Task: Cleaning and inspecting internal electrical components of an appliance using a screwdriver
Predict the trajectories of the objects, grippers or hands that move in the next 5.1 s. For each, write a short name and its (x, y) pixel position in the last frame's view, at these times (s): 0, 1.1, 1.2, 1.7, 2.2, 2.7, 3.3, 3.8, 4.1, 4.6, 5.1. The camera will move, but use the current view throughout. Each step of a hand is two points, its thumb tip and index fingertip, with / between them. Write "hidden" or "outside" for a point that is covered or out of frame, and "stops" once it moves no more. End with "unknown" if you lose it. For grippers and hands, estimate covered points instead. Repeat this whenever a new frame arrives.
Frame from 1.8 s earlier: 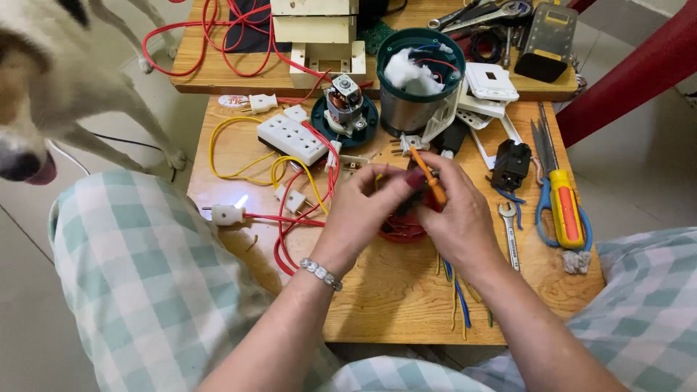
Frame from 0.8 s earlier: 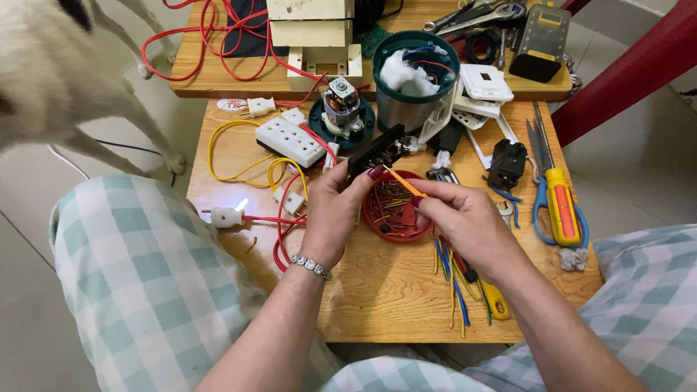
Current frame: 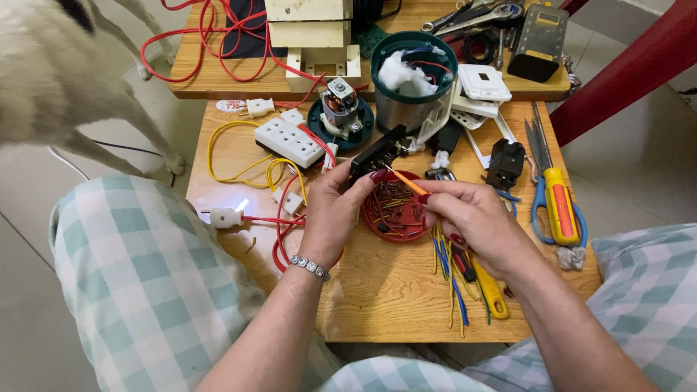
black socket base with brass contacts: (378, 152) (381, 152) (382, 151) (383, 153) (383, 152) (435, 160) (467, 167) (475, 165) (474, 164) (454, 165) (434, 174)
orange screwdriver: (415, 187) (426, 190) (426, 195) (416, 187) (456, 169) (460, 207) (451, 227) (456, 232) (456, 235) (454, 227) (451, 163)
left hand: (380, 178)/(376, 159) (380, 180)/(374, 158) (383, 180)/(377, 158) (384, 178)/(378, 156) (379, 172)/(375, 160) (412, 190)/(408, 165) (441, 175)/(440, 164) (469, 174)/(468, 172) (470, 177)/(470, 174) (440, 178)/(449, 169) (411, 203)/(420, 186)
right hand: (428, 200)/(414, 178) (432, 213)/(421, 181) (439, 200)/(421, 214) (435, 203)/(416, 193) (437, 192)/(436, 183) (456, 153)/(451, 170) (456, 177)/(463, 178) (463, 181)/(470, 184) (464, 179)/(469, 184) (455, 173)/(454, 181) (442, 171)/(440, 169)

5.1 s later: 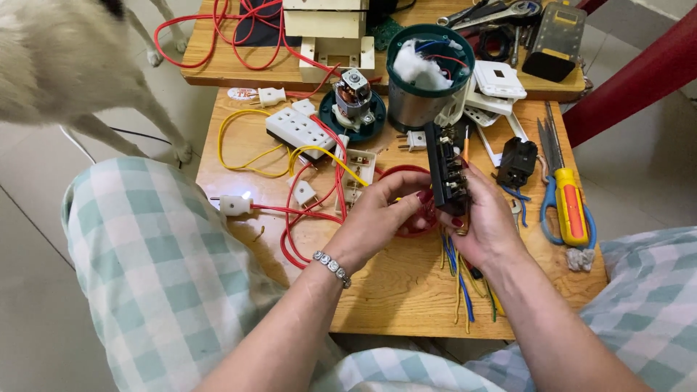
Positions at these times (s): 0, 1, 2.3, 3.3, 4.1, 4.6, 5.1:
black socket base with brass contacts: (446, 169) (434, 175) (404, 166) (405, 168) (407, 153) (403, 151) (421, 160)
orange screwdriver: (465, 158) (464, 161) (452, 166) (439, 171) (436, 172) (454, 163) (456, 165)
left hand: (422, 197)/(432, 181) (415, 175)/(420, 178) (397, 171)/(394, 166) (398, 166)/(393, 168) (406, 164)/(398, 165) (394, 160)/(388, 160) (407, 159)/(406, 160)
right hand: (455, 166)/(453, 164) (455, 164)/(446, 160) (431, 173)/(431, 174) (423, 178)/(425, 177) (425, 178)/(430, 176) (431, 172)/(429, 175) (443, 157)/(436, 168)

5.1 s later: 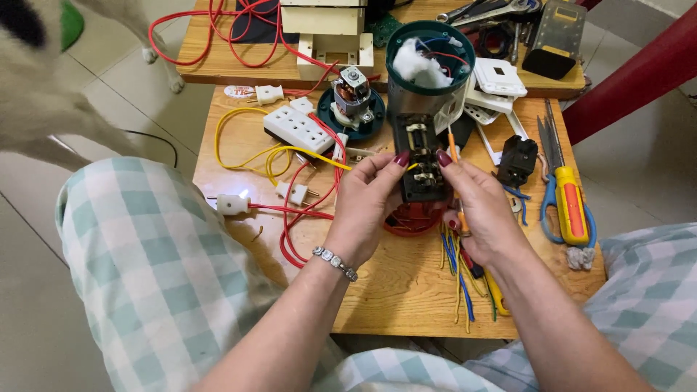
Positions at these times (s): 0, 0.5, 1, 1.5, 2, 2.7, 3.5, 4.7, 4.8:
black socket base with brass contacts: (419, 158) (427, 152) (427, 152) (431, 149) (436, 147) (442, 149) (445, 141) (469, 139) (468, 141)
orange screwdriver: (455, 163) (469, 151) (469, 150) (474, 151) (479, 149) (476, 157) (480, 151) (504, 157) (503, 157)
yellow wire with white plug: (266, 156) (265, 155) (268, 156) (268, 154) (269, 155) (267, 154) (270, 155) (289, 154) (291, 154)
left hand: (405, 157)/(404, 158) (415, 164)/(408, 145) (412, 168)/(411, 158) (417, 171)/(417, 157) (414, 171)/(418, 154) (418, 163)/(423, 148) (424, 159)/(422, 141) (447, 144)/(459, 130) (447, 140)/(462, 127)
right hand: (442, 156)/(435, 167) (444, 152)/(441, 160) (444, 152)/(442, 160) (448, 152)/(446, 159) (453, 148)/(450, 158) (454, 150)/(452, 162) (455, 146)/(454, 158) (488, 145)/(482, 159) (488, 147)/(480, 158)

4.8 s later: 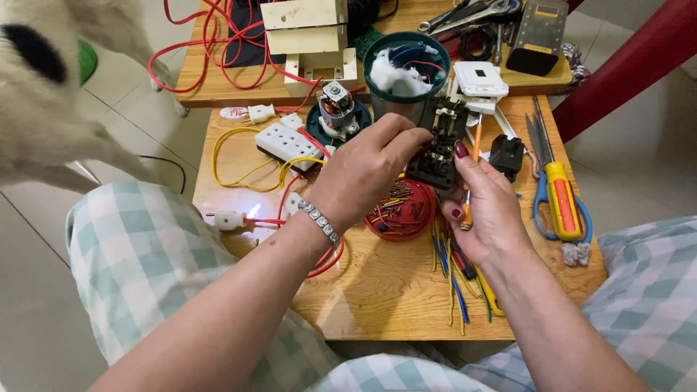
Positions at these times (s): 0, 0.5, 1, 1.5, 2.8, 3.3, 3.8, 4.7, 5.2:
black socket base with brass contacts: (439, 143) (437, 144) (435, 151) (427, 152) (403, 158) (400, 159) (403, 164) (393, 162) (337, 140)
orange screwdriver: (475, 156) (473, 157) (473, 159) (464, 159) (440, 155) (439, 153) (440, 153) (435, 157) (398, 187)
yellow wire with white plug: (261, 170) (263, 169) (263, 171) (259, 168) (254, 167) (255, 166) (255, 164) (249, 171) (245, 171)
left hand: (413, 144)/(426, 130) (420, 145)/(423, 142) (413, 145)/(418, 152) (396, 155)/(406, 146) (384, 166)/(385, 164) (383, 167)/(381, 170) (382, 168)/(380, 175) (389, 176)/(380, 149) (336, 156)/(319, 130)
right hand: (458, 147)/(454, 158) (459, 149)/(455, 160) (455, 151)/(452, 165) (443, 152)/(442, 166) (419, 160)/(418, 172) (418, 159)/(416, 168) (419, 162)/(418, 171) (415, 165)/(416, 160) (401, 209)/(390, 175)

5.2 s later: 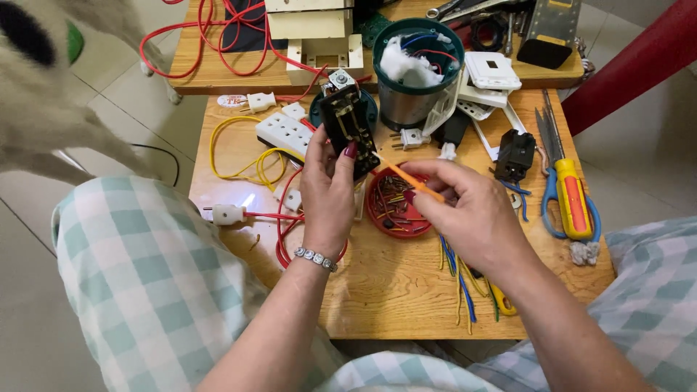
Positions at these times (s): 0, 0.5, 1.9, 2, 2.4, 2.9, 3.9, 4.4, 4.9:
black socket base with brass contacts: (350, 132) (357, 127) (371, 136) (372, 136) (374, 136) (374, 137) (376, 139) (380, 141) (382, 141)
left hand: (348, 149)/(331, 121) (355, 153)/(338, 123) (364, 160)/(353, 125) (364, 161)/(355, 127) (366, 163)/(358, 128) (368, 163)/(358, 130) (370, 164)/(361, 130) stops
right hand: (415, 205)/(404, 170) (419, 199)/(406, 172) (421, 195)/(409, 182) (417, 194)/(408, 188) (425, 196)/(408, 194) (426, 197)/(406, 200) (422, 199)/(409, 193) (416, 214)/(399, 193) (415, 203)/(404, 189)

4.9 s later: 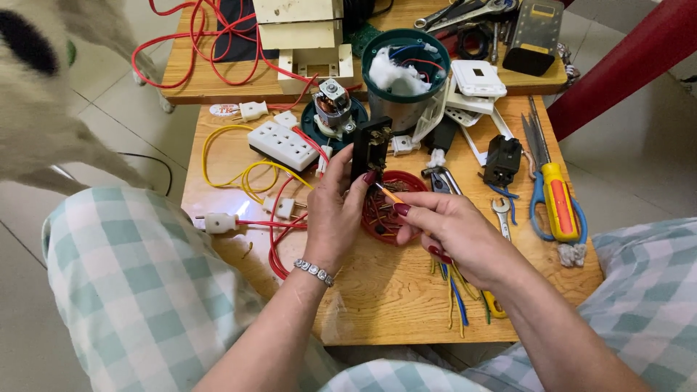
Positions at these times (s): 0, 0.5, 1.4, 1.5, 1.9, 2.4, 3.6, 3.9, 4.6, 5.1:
black socket base with brass contacts: (372, 151) (373, 152) (376, 155) (376, 156) (377, 156) (313, 152) (272, 126) (319, 137) (351, 153) (357, 156)
orange screwdriver: (396, 200) (418, 220) (416, 220) (416, 220) (417, 219) (455, 182) (454, 195) (454, 195) hidden hidden
cream socket cover with burn marks: hidden hidden hidden hidden hidden (346, 199) (356, 200) (417, 155) (415, 143) (394, 151)
left hand: (364, 178)/(355, 144) (366, 178)/(358, 146) (369, 181)/(362, 146) (369, 181)/(362, 149) (371, 181)/(361, 148) (295, 149)/(299, 146) (269, 118)/(255, 115) (292, 130)/(297, 121) (331, 147)/(334, 133) (342, 154)/(326, 128)
right hand: (406, 211)/(395, 198) (411, 206)/(391, 198) (413, 210)/(392, 211) (413, 211)/(392, 212) (414, 209)/(400, 213) (458, 198)/(457, 189) (377, 220)/(375, 208) (435, 163)/(446, 158) (448, 158)/(449, 122) (417, 171)/(423, 142)

